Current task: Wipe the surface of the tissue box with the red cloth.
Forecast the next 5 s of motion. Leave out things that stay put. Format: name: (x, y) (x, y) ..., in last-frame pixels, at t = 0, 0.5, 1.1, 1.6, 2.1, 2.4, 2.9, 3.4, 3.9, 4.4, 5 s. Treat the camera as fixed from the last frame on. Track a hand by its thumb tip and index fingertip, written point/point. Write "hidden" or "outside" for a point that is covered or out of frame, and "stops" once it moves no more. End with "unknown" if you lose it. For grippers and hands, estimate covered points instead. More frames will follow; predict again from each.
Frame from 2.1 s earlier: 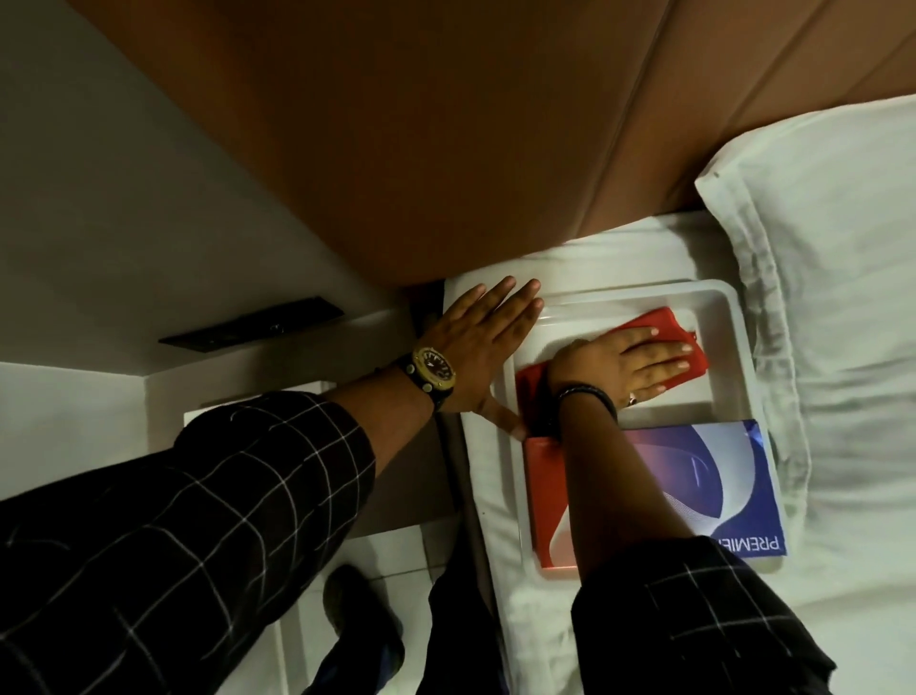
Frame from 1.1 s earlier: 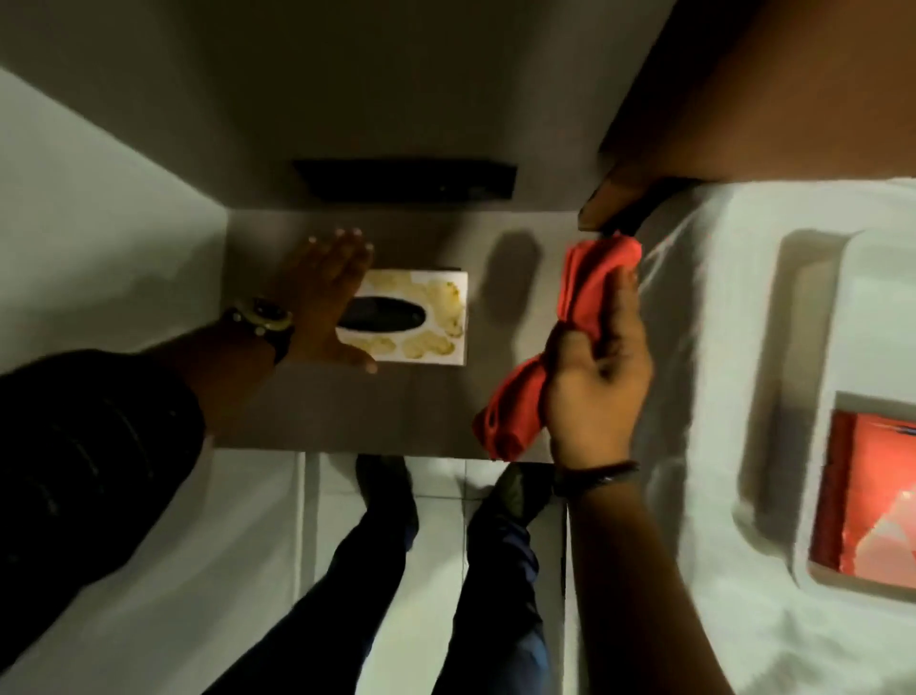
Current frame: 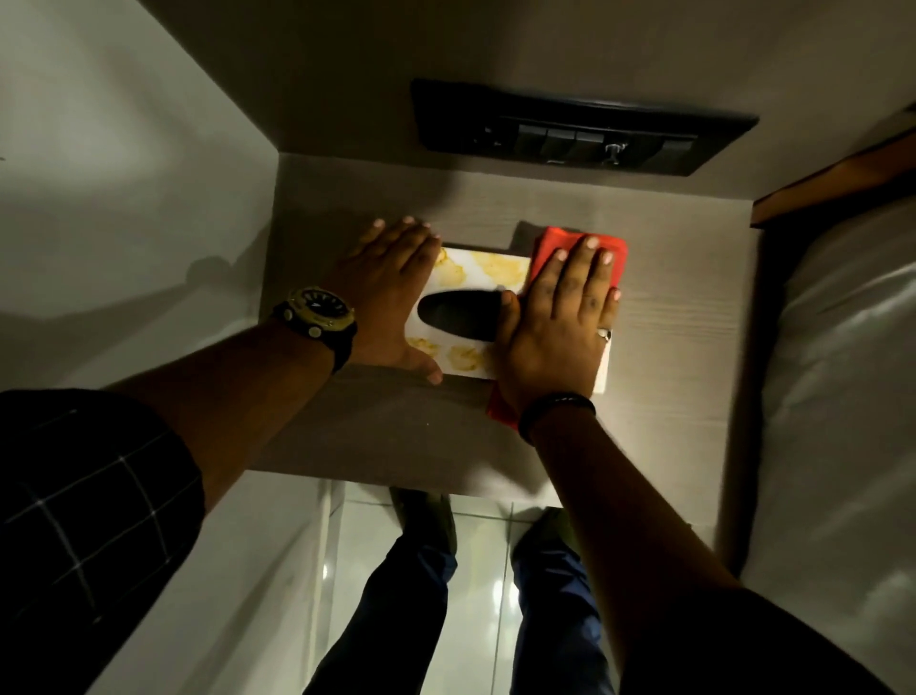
red cloth: (558, 324) (548, 329) (531, 313) (554, 321) (513, 310) (494, 315) (578, 320) (498, 317) (570, 321) (562, 329) (510, 328)
right hand: (510, 291)/(566, 250) (510, 318)/(538, 257) (472, 290)/(528, 240) (503, 303)/(553, 246) (454, 289)/(515, 237) (440, 315)/(482, 247) (548, 285)/(612, 258) (453, 312)/(480, 250) (541, 284)/(612, 267) (526, 332)/(553, 261) (454, 333)/(491, 266)

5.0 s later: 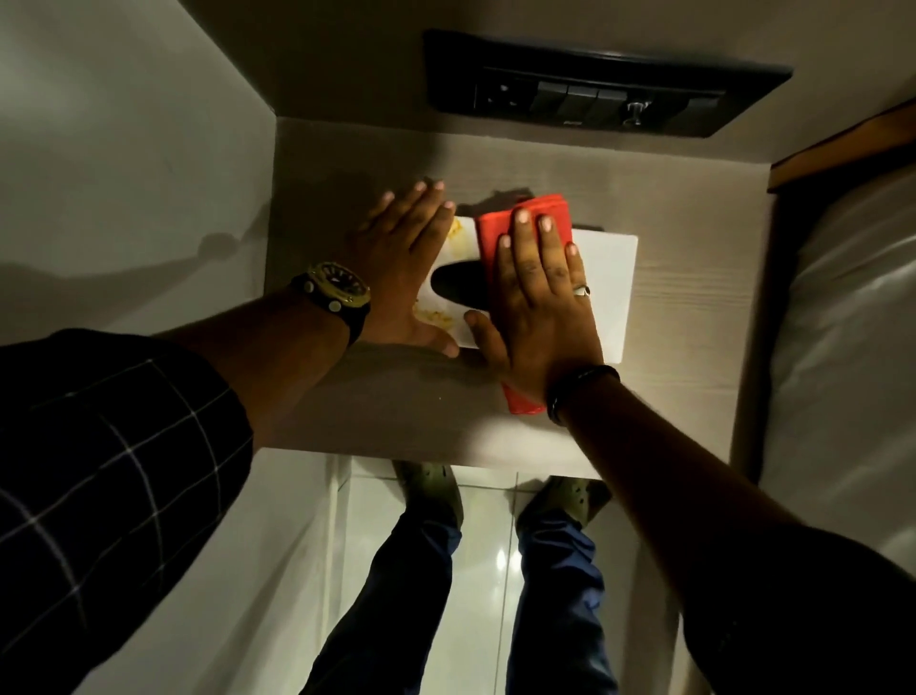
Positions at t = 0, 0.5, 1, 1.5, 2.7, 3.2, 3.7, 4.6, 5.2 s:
red cloth: (530, 301) (508, 295) (486, 280) (393, 272) (399, 279) (489, 304) (460, 299) (406, 292) (483, 274)
left hand: (456, 345)/(446, 200) (479, 348)/(440, 188) (549, 305)/(535, 233) (444, 291)/(418, 208) (437, 302)/(424, 218) (507, 372)/(523, 304) (487, 372)/(500, 295) (444, 312)/(433, 241) (518, 287)/(526, 221)
right hand: (472, 307)/(508, 237) (620, 244)/(680, 206) (623, 244)/(664, 215) stops

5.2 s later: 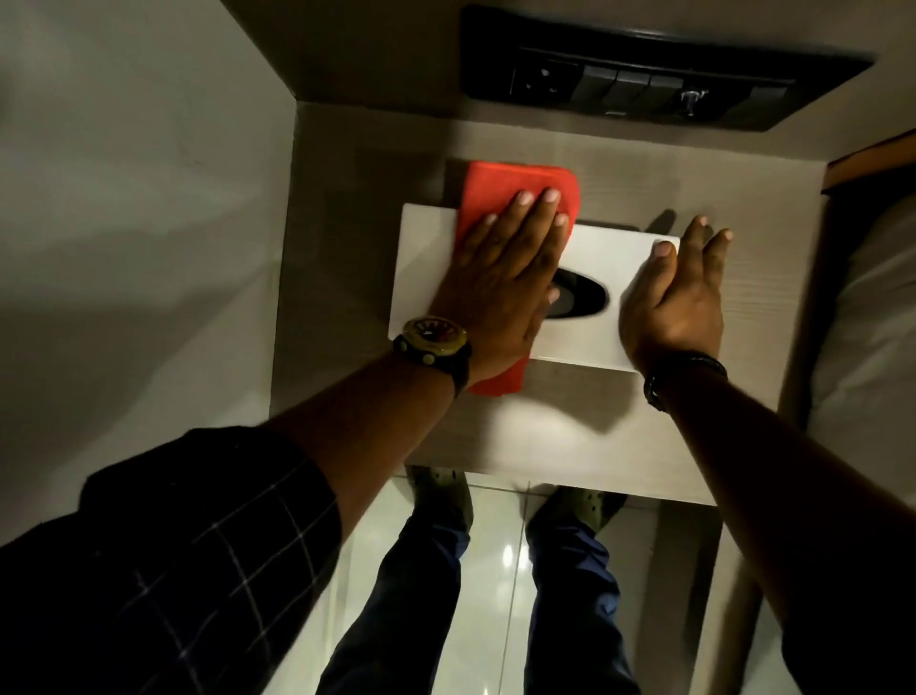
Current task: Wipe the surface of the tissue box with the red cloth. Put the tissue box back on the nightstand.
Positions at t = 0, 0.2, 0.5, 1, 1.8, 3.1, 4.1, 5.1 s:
red cloth: (508, 272) (424, 271) (432, 267) (534, 279) (520, 268) (617, 276) (628, 276) hidden
white tissue box cover: (532, 288) (535, 289) (534, 290) (528, 291) (524, 288) (525, 288) (523, 279) (554, 265)
left hand: (546, 287)/(559, 216) (466, 266)/(445, 201) (483, 260)/(443, 198) (569, 287)/(576, 220) (566, 261)/(554, 194) (457, 246)/(435, 179) (453, 239)/(426, 176) outside
right hand: (666, 247)/(705, 219) (666, 246)/(704, 218) (667, 248)/(704, 221) (668, 250)/(700, 223) (662, 248)/(694, 222) (590, 292)/(615, 223) (592, 281)/(624, 234) unknown

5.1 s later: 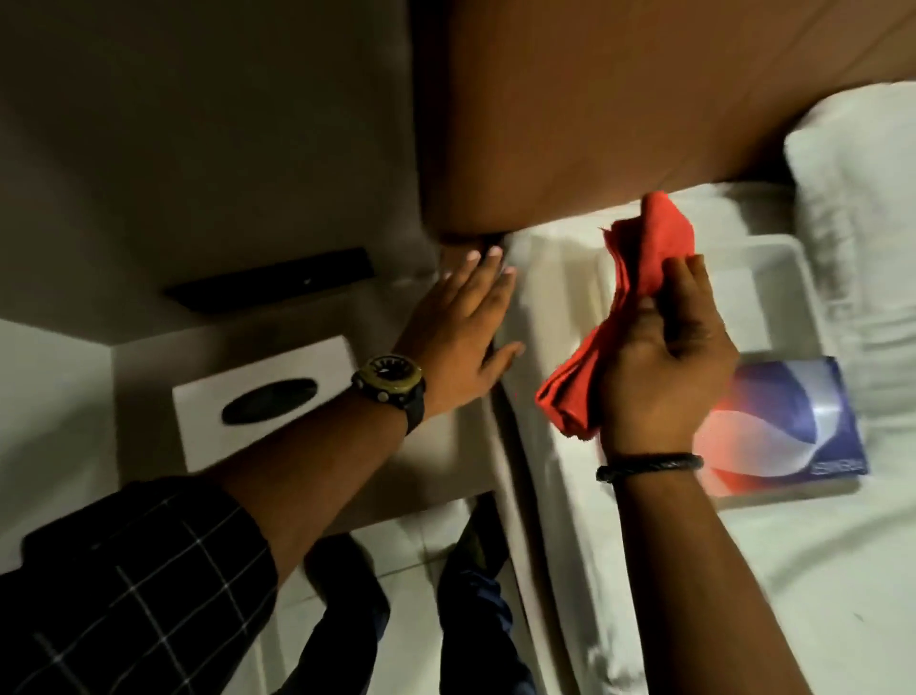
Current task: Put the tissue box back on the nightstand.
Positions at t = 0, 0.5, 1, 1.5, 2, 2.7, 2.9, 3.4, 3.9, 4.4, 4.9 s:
red cloth: (623, 315) (700, 311) (697, 310) (708, 312) stops
white tissue box cover: (269, 401) (269, 401) (269, 401) (269, 401) (267, 397) (290, 377) (291, 376) (285, 371) (285, 377) (283, 394) (307, 489)
left hand: (518, 347)/(505, 271) (629, 373)/(627, 252) (634, 374)/(627, 252) (526, 343)/(484, 260) (209, 430)/(194, 423) (223, 391)/(215, 400) (223, 388)/(222, 396) (222, 384)/(221, 388) (221, 386)/(218, 389) (221, 408)/(212, 406) (239, 505)/(236, 507)
right hand: (646, 306)/(667, 266) (704, 284)/(716, 308) (630, 288)/(724, 276) (616, 239)/(703, 217) (322, 368)/(366, 347) (341, 359)/(362, 362) (343, 355)/(355, 364) (333, 339)/(365, 369) (345, 343)/(365, 378) (352, 357)/(368, 385) (379, 454)/(386, 473)

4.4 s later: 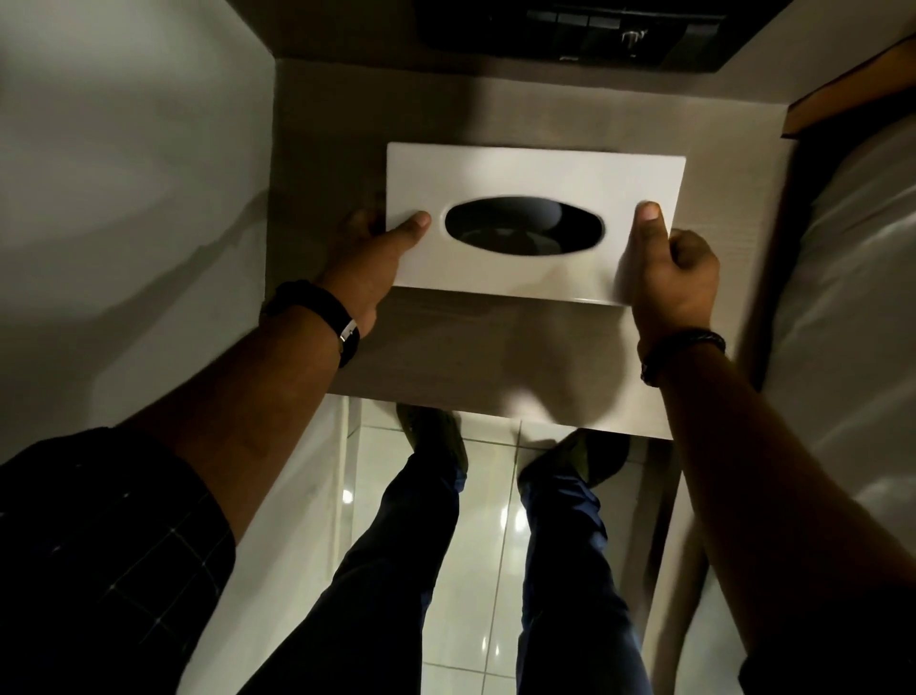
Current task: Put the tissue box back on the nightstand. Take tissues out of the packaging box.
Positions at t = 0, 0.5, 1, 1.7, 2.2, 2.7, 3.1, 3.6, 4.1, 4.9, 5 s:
white tissue box cover: (524, 225) (501, 364) (497, 356) (498, 350) (498, 349) (504, 340) (531, 349) stops
grey tissue box base: hidden (520, 220) (520, 220) (517, 201) stops
left hand: (426, 213)/(416, 206) (412, 350)/(401, 347) (415, 337)/(401, 334) (432, 242)/(443, 232) (412, 346)/(406, 335) (421, 341)/(407, 330) (655, 395)/(614, 301) outside outside unknown
right hand: (647, 205)/(649, 259) (611, 357)/(595, 379) (595, 350)/(594, 365) (578, 239)/(602, 250) (579, 351)/(595, 361) (584, 344)/(606, 343) (902, 384)/(911, 360) outside outside unknown

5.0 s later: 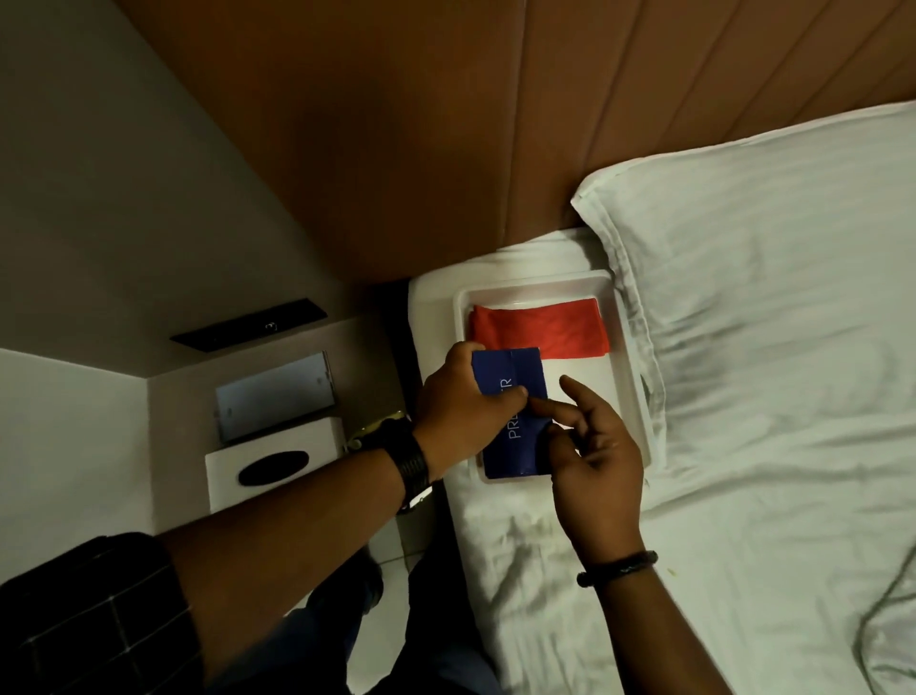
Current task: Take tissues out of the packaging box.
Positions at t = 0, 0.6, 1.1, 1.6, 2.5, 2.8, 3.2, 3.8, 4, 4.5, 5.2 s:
blue and red Premier tissue carton: (512, 411) (520, 409) (542, 408) (540, 409) (528, 408) (525, 424) (525, 418) (519, 400) (518, 402) (513, 436) (523, 420)
stack of white tissues: hidden hidden (547, 402) (549, 403) (529, 402) (527, 424) (524, 427) (518, 397) (519, 397) (532, 392) (689, 367)
left hand: (524, 387)/(494, 352) (480, 389)/(472, 317) (520, 427)/(513, 337) (512, 408)/(527, 392) (533, 436)/(501, 326) (537, 494)/(497, 337) (524, 496)/(504, 341) (525, 489)/(503, 339) (518, 486)/(502, 339) (531, 491)/(512, 339) (524, 485)/(507, 336)
right hand: (553, 436)/(561, 380) (520, 428)/(554, 395) (588, 406)/(566, 407) (618, 416)/(613, 390) (611, 420)/(596, 394) (605, 419)/(593, 394) (591, 410)/(585, 393) (514, 407)/(528, 404) (526, 419)/(548, 417) (559, 379)/(583, 408) (812, 401)/(820, 381)

